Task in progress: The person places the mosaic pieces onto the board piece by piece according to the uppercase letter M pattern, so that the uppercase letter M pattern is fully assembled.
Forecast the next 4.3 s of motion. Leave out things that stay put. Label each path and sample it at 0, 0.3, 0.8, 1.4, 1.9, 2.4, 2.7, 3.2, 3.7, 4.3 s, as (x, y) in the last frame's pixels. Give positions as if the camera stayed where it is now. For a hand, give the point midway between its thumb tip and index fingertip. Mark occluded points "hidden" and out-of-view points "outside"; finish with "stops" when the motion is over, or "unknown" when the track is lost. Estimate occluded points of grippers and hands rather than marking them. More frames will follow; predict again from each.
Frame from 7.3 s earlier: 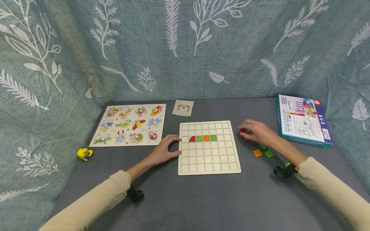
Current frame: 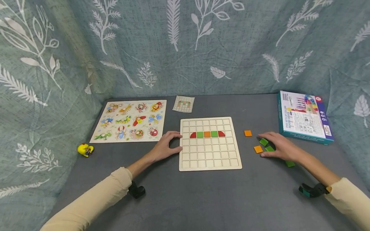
green square tile: (270, 150) (270, 150) (270, 150) (270, 150) (269, 151) (268, 155) (267, 157) (267, 157) (268, 155) (264, 149)
right hand: (250, 144) (252, 146) (255, 148) (257, 151) (256, 153) (255, 156) (255, 156) (254, 156) (254, 155) (252, 150)

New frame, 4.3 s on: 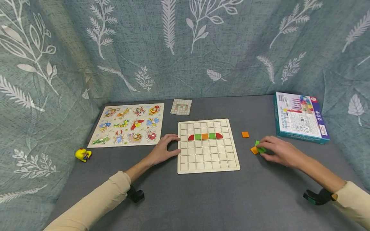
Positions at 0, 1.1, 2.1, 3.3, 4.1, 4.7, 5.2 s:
green square tile: (261, 150) (257, 144) (240, 141) (233, 142) (225, 143) (216, 143) (211, 144)
right hand: (249, 151) (244, 145) (228, 142) (221, 143) (214, 144) (205, 144) (201, 145)

